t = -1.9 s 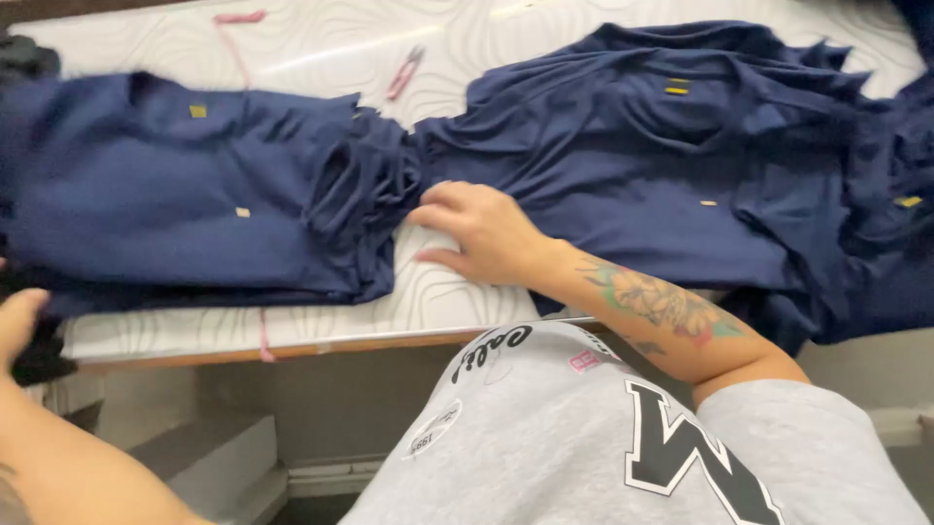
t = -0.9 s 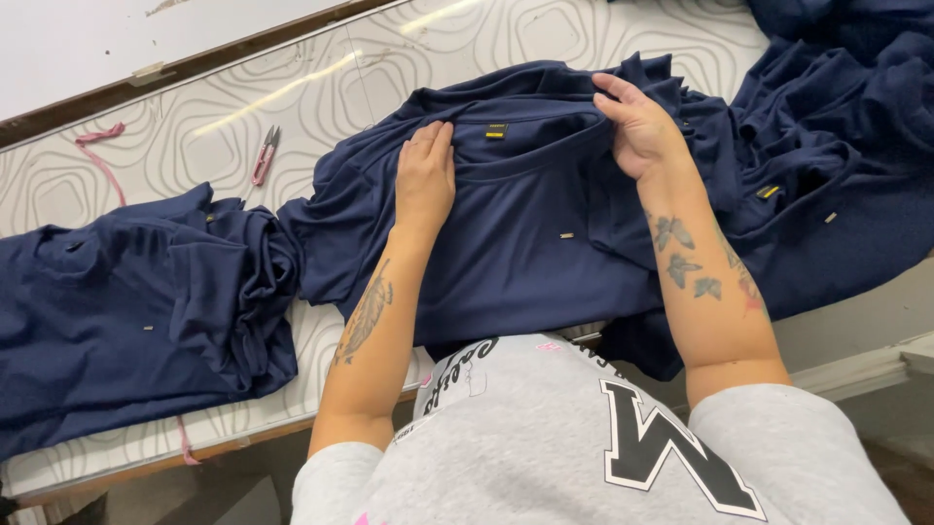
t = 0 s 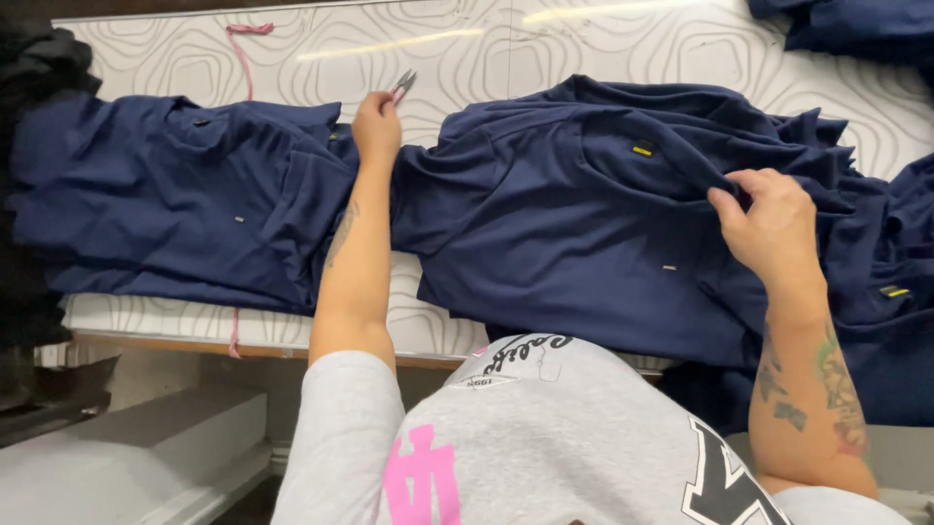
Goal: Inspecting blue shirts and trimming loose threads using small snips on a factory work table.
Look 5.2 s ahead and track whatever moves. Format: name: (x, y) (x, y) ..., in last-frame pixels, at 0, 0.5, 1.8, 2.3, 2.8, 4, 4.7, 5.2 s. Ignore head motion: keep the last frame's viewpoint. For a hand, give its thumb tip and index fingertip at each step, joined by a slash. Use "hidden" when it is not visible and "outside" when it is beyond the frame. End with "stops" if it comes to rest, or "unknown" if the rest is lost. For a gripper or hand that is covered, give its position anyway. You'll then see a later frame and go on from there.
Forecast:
pink-handled thread snips: (400, 90) (434, 93) (613, 237) (606, 235) (620, 247) (603, 218) (596, 212) (637, 223)
navy blue T-shirt: (591, 241) (562, 236) (558, 223) (538, 227) (545, 227) (530, 224) (539, 229) (541, 228)
left hand: (393, 104)/(399, 97) (438, 106)/(431, 97) (624, 230)/(630, 228) (625, 232)/(632, 226) (634, 228)/(630, 232) (617, 218)/(625, 210) (627, 230)/(631, 230) (632, 234)/(643, 207)
right hand: (714, 194)/(719, 185) (684, 218)/(671, 210) (642, 227)/(641, 232) (651, 228)/(645, 230) (637, 223)/(636, 224) (649, 224)/(644, 229) (649, 221)/(645, 226) (665, 219)/(653, 221)

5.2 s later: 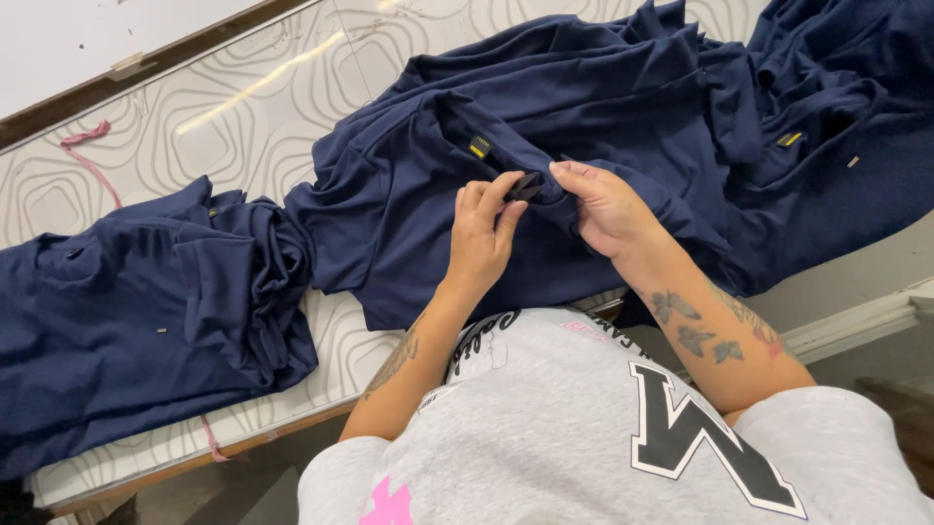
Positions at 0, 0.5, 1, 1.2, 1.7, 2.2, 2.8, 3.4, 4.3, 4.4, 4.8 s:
pink-handled thread snips: (521, 188) (526, 188) (527, 191) (506, 185) (516, 194) (525, 194) (526, 194) (497, 205) (486, 203) (490, 205) (511, 206)
left hand: (521, 200)/(520, 170) (522, 196)/(526, 174) (521, 198)/(526, 175) (505, 197)/(507, 173) (515, 203)/(516, 183) (523, 202)/(525, 183) (523, 201)/(525, 182) (525, 196)/(515, 181) (513, 198)/(517, 195) stops
right hand: (554, 168)/(545, 174) (553, 171)/(545, 177) (553, 172)/(544, 175) (549, 171)/(539, 172) (557, 172)/(541, 176) (558, 172)/(541, 177) (558, 170)/(542, 176) (555, 174)/(541, 179) (544, 175)/(539, 177) (543, 176)/(538, 179) (527, 184)/(526, 187)

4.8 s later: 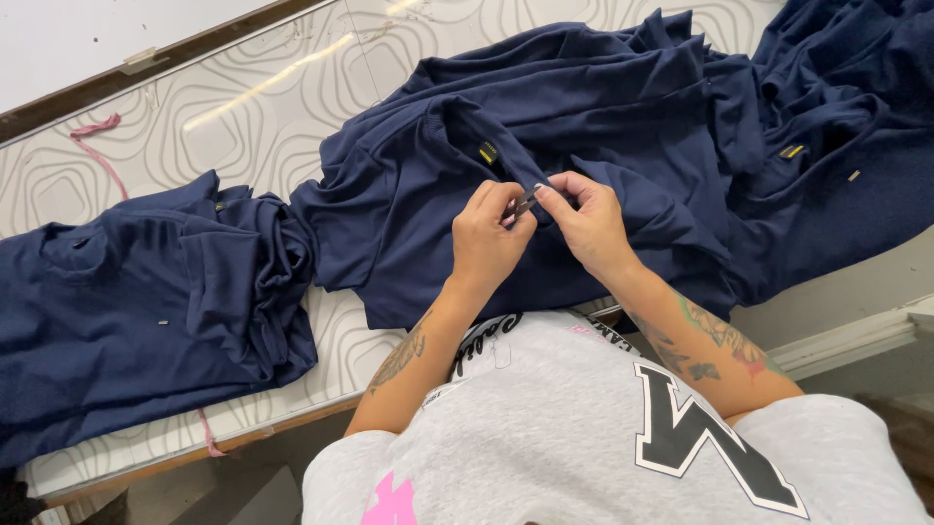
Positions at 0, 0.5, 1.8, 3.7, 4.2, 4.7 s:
navy blue T-shirt: (442, 227) (441, 228) (439, 228) (540, 229) outside (143, 310)
left hand: (519, 203)/(524, 199) (523, 197)/(524, 190) (530, 208)/(527, 182) (163, 375)/(160, 332) unknown
right hand: (535, 187)/(533, 191) (545, 181)/(542, 187) (557, 175)/(549, 178) unknown

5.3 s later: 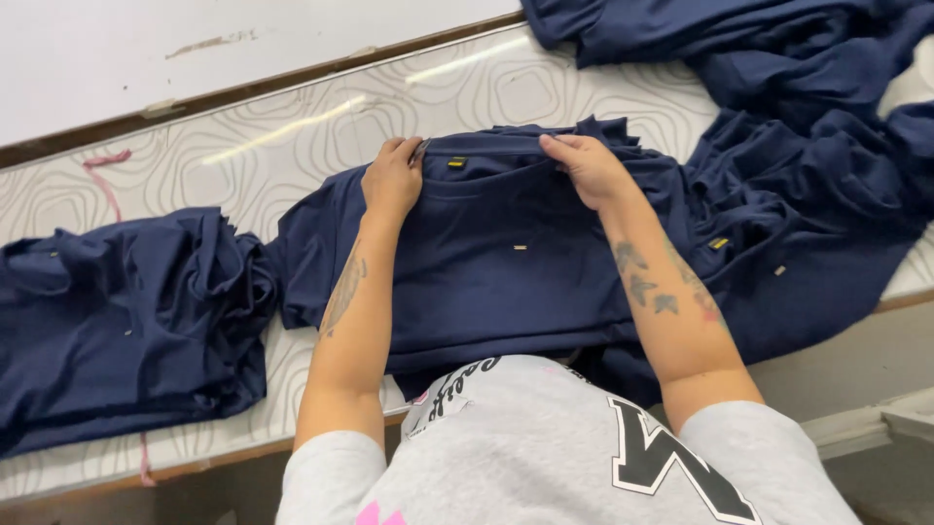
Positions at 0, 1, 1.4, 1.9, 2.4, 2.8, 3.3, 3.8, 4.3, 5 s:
pink-handled thread snips: (417, 152) (497, 176) (495, 197) (475, 236) (482, 268) (480, 280) (490, 282) (493, 283) (493, 281) (437, 285)
navy blue T-shirt: (489, 255) (522, 239) (521, 252) (508, 289) (488, 324) (479, 337) (482, 337) (483, 337) (485, 335) (477, 331)
left hand: (421, 154)/(421, 143) (510, 179)/(513, 148) (516, 199)/(517, 186) (501, 234)/(502, 230) (481, 275)/(484, 245) (471, 285)/(485, 265) (476, 287)/(492, 266) (477, 288)/(494, 270) (477, 289)/(493, 270) (474, 284)/(468, 267)
right hand: (541, 143)/(538, 146) (534, 157)/(534, 150) (537, 191)/(525, 179) (515, 234)/(514, 226) (503, 264)/(503, 254) (497, 277)/(496, 266) (496, 282)/(494, 271) (497, 286)/(492, 274) (497, 287)/(490, 276) (498, 264)/(500, 262)

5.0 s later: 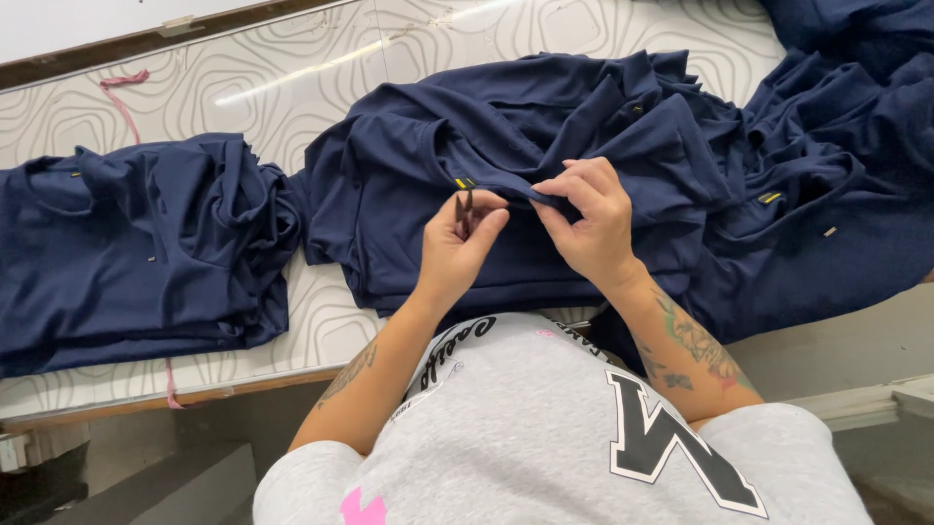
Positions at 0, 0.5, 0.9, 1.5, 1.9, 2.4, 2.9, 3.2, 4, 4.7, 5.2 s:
pink-handled thread snips: (464, 213) (482, 213) (487, 206) (485, 212) (483, 207) (495, 211) (495, 210) (505, 211) (506, 205) (499, 207) (479, 195)
left hand: (504, 213)/(499, 194) (516, 206)/(516, 199) (509, 204)/(511, 202) (507, 199)/(510, 196) (507, 201)/(509, 200) (505, 199)/(510, 193) (513, 197)/(515, 193) (508, 199)/(514, 197) (507, 191)/(512, 188) (511, 194)/(513, 186) (496, 185)/(499, 182)

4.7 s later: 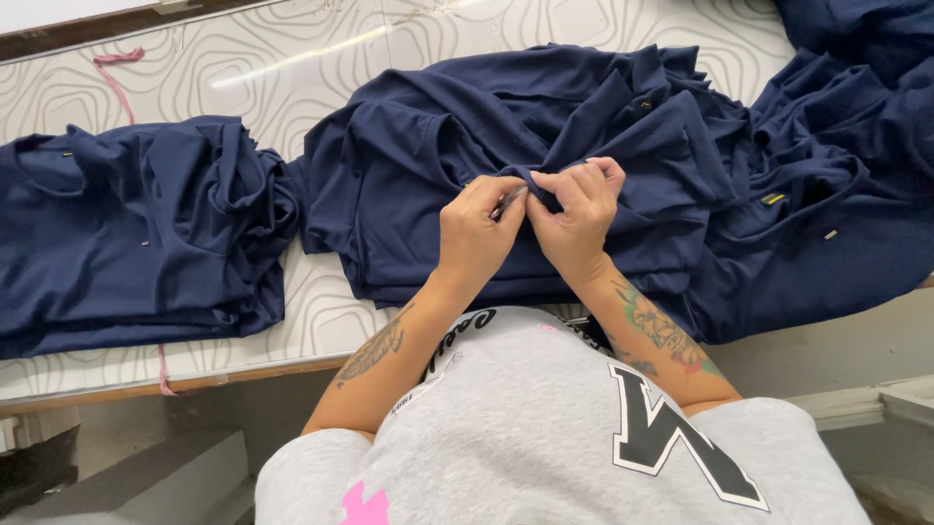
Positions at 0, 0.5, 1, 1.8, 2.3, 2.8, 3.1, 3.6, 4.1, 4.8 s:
pink-handled thread snips: (505, 203) (485, 190) (518, 197) (495, 189) (516, 257) (504, 203) (508, 202) (517, 194) stops
navy blue T-shirt: (524, 248) (520, 246) (525, 249) (522, 246) (501, 213) (526, 250) stops
left hand: (517, 190)/(520, 181) (503, 180)/(507, 178) (517, 189)/(518, 185) (504, 180)/(505, 176) (553, 241)/(551, 253) (527, 192)/(527, 186) (522, 189)/(523, 186) (525, 203)/(517, 178) (524, 203)/(523, 188) (524, 203)/(523, 184)

